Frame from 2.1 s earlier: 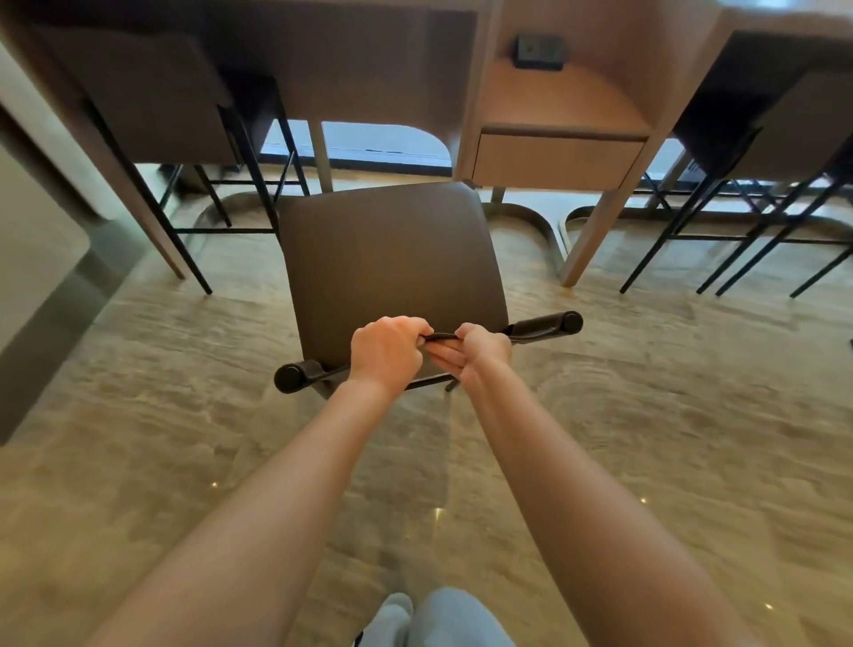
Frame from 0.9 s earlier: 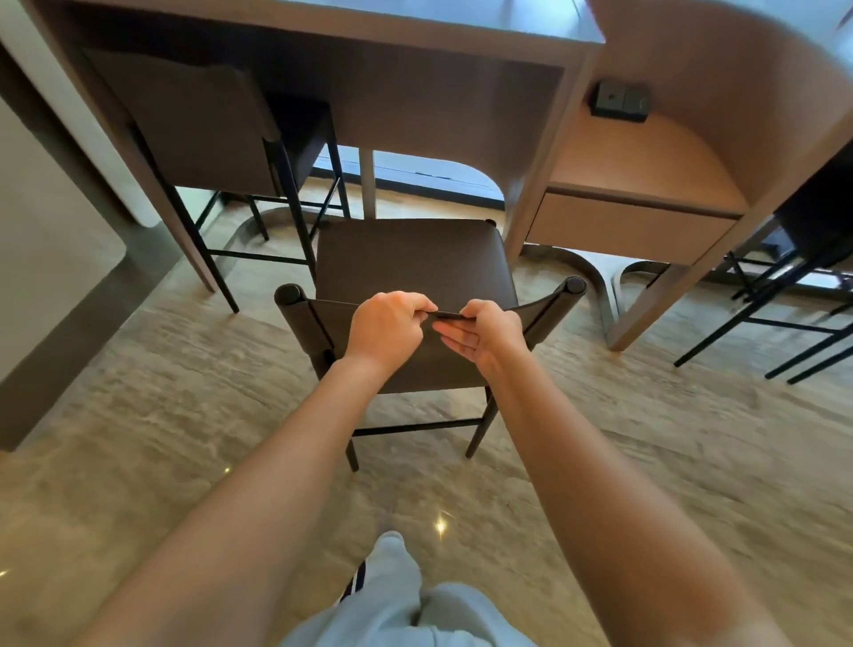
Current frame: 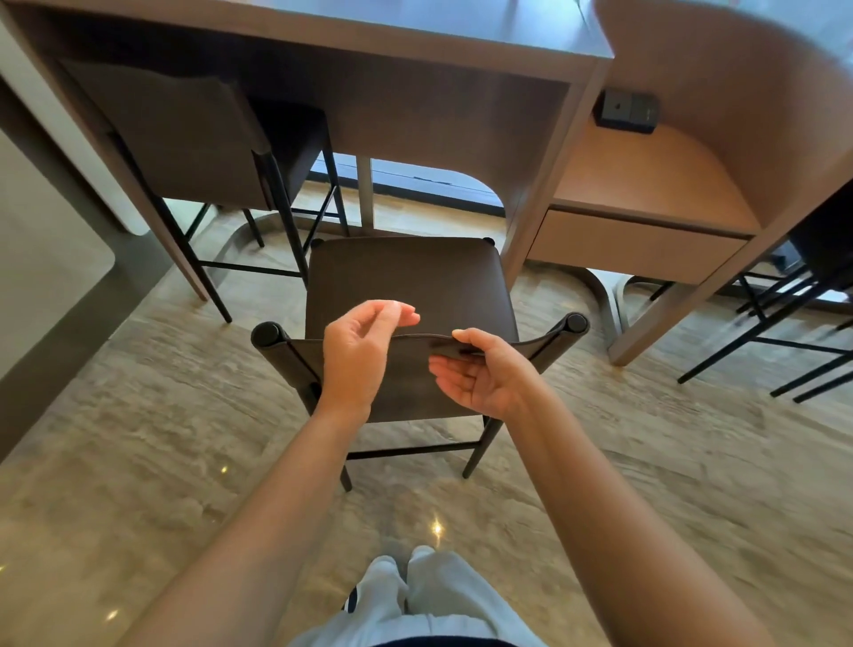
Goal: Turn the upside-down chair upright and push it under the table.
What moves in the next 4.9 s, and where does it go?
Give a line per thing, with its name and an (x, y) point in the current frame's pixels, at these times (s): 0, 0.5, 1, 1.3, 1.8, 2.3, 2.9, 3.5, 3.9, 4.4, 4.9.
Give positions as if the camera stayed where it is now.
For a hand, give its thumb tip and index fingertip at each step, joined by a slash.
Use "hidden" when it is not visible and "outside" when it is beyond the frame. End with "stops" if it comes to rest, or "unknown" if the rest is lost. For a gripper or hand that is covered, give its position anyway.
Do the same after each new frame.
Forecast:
dark brown bar chair: (413, 323) (417, 329) (420, 319) (423, 307) (422, 285) (422, 247) (410, 215) (404, 182) (409, 167) (399, 141) (396, 112)
left hand: (393, 305)/(415, 311) (366, 305)/(383, 339) (381, 326)/(373, 328) (381, 310)/(372, 312) (381, 251)/(375, 256) (379, 212)/(379, 205) (380, 158)/(373, 163) (375, 120)/(373, 127) (372, 104)/(367, 122) (368, 91)/(371, 104) (373, 71)/(375, 79)
right hand: (447, 340)/(443, 350) (453, 317)/(457, 326) (454, 332)/(457, 327) (453, 323)/(454, 312) (446, 255)/(448, 249) (442, 214)/(448, 200) (439, 167)/(443, 159) (436, 129)/(441, 131) (432, 109)/(435, 114) (435, 98)/(434, 106) (436, 81)/(435, 87)

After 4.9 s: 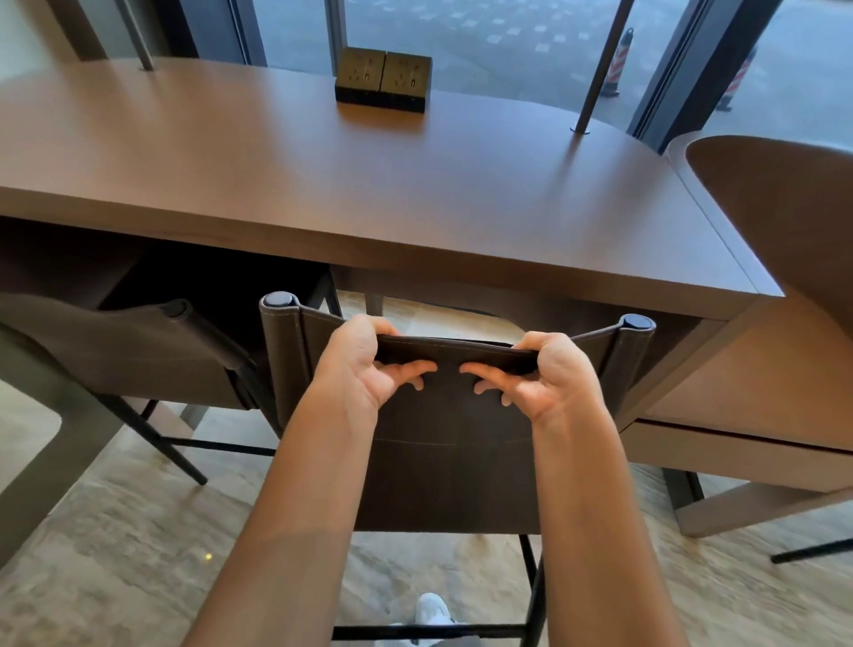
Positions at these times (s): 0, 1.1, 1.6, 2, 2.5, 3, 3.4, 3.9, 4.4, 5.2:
dark brown bar chair: (446, 447) (425, 356) (408, 376) (413, 378) (416, 371) (420, 376) (438, 400) stops
left hand: (403, 340)/(404, 336) (385, 317)/(397, 299) (365, 349)/(380, 330) (370, 359)/(382, 339) (376, 341)/(380, 332) (375, 330)/(376, 339) (419, 355)/(415, 362) (567, 411)/(577, 412) (767, 489)/(772, 509) outside
right hand: (507, 355)/(500, 346) (460, 339)/(473, 328) (439, 376)/(450, 357) (445, 381)/(446, 360) (445, 368)/(450, 364) (466, 359)/(468, 368) (530, 388)/(504, 390) (729, 507)/(679, 487) outside outside

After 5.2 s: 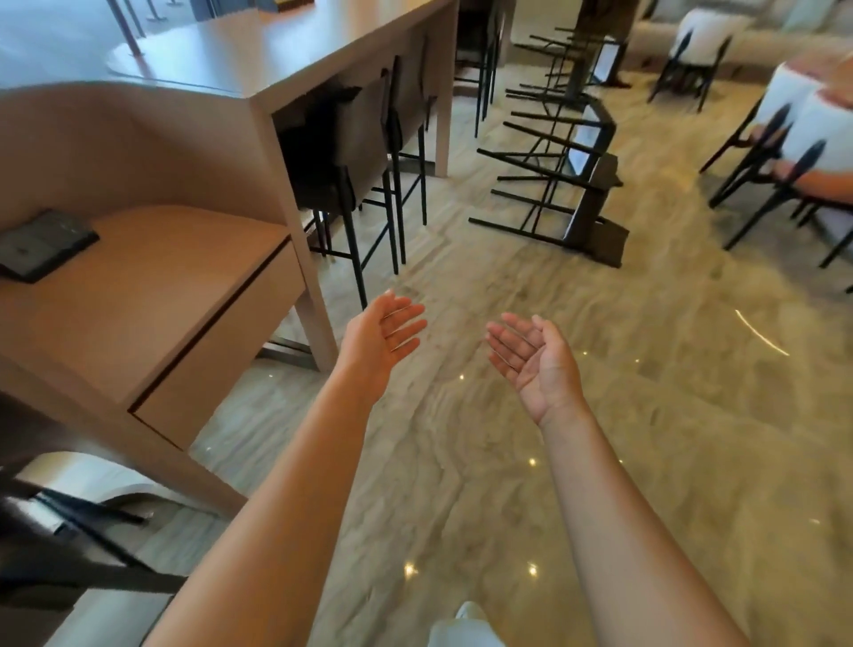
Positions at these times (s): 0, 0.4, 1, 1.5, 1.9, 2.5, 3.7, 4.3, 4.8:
left hand: (391, 294)/(412, 301) (507, 272)/(523, 279) (564, 216)/(577, 224) (599, 184)/(610, 192) (633, 177)/(642, 184) (661, 160)/(668, 162) (708, 114)/(714, 116) (715, 107)/(716, 113) (713, 89)/(716, 94)
right hand: (529, 319)/(500, 318) (635, 305)/(605, 304) (677, 259)/(650, 257) (696, 232)/(673, 229) (726, 217)/(707, 214) (743, 190)/(725, 189) (768, 138)/(754, 138) (768, 131)/(756, 131) (762, 106)/(751, 108)

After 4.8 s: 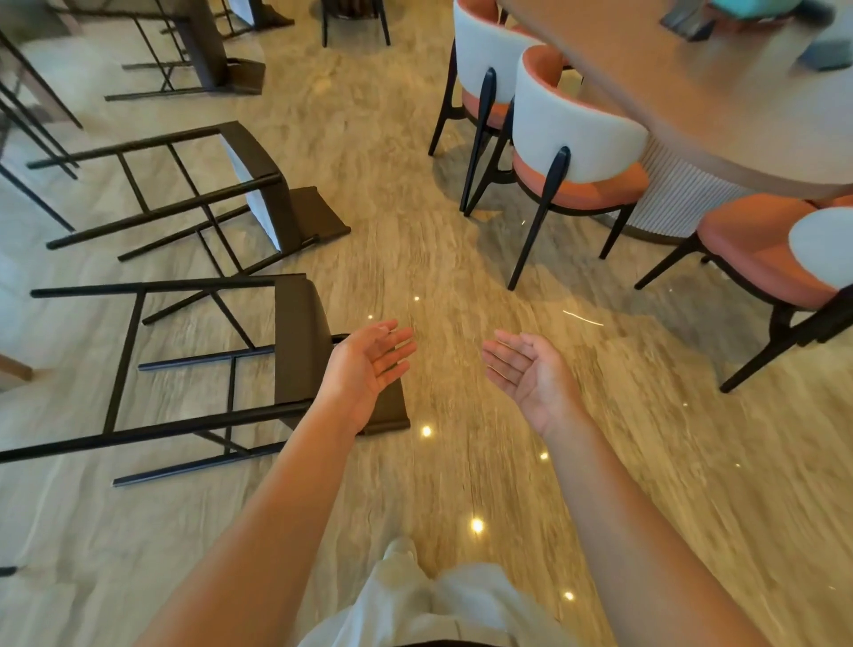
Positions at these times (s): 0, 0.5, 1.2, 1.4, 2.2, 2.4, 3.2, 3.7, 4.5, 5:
left hand: (383, 331)/(398, 322) (387, 263)/(397, 259) (405, 211)/(411, 207) (386, 207)/(391, 202) (331, 173)/(334, 173) (343, 167)/(342, 167) (362, 222)/(359, 221) (364, 262)/(359, 261) (358, 351)/(355, 344) (378, 370)/(375, 361)
right hand: (519, 336)/(494, 334) (499, 262)/(477, 262) (473, 203)/(456, 212) (448, 196)/(432, 204) (380, 160)/(371, 172) (375, 147)/(367, 164) (374, 187)/(368, 204) (369, 233)/(366, 246) (368, 331)/(365, 339) (371, 350)/(369, 359)

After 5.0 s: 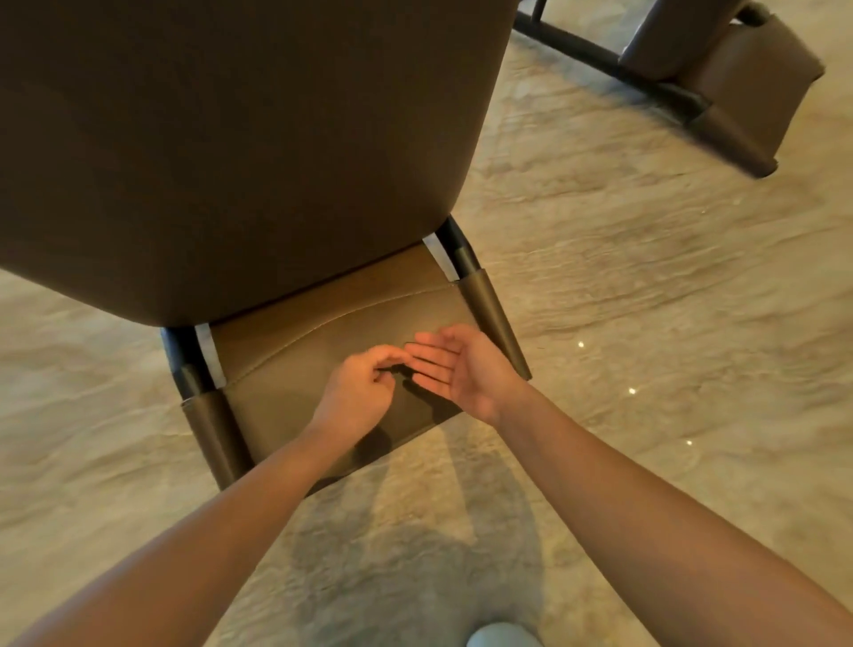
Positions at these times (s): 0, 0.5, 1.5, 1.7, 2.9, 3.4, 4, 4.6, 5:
dark brown bar chair: (273, 187) (273, 187) (272, 217) (272, 219) (269, 215) (262, 230) (128, 6) hidden hidden
left hand: (384, 376)/(411, 360) (410, 446)/(393, 368) (391, 441)/(407, 387) (392, 450)/(408, 391) (375, 443)/(391, 376) (358, 443)/(377, 369) (295, 401)/(343, 296) unknown
right hand: (437, 333)/(411, 339) (440, 376)/(415, 383) (440, 421)/(429, 431) (441, 417)/(430, 427) (430, 408)/(426, 404) (424, 406)/(422, 402) (418, 348)/(415, 349) unknown

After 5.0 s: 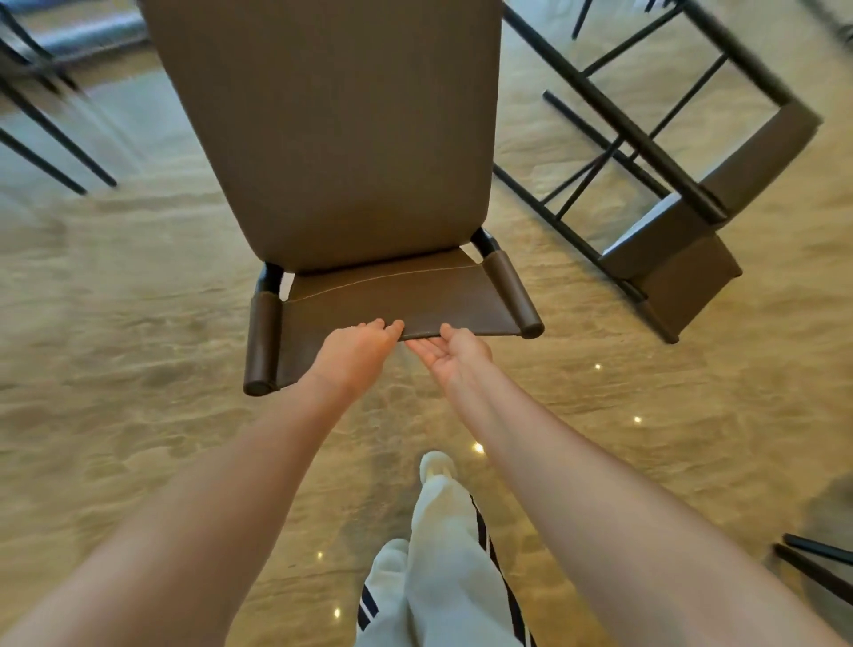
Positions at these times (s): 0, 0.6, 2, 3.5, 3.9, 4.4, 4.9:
dark brown bar chair: (360, 173) outside outside outside outside outside outside
left hand: (370, 340)/(400, 301) (331, 179)/(367, 154) outside outside outside outside outside
right hand: (432, 332)/(430, 329) (423, 182)/(417, 187) outside outside outside outside outside

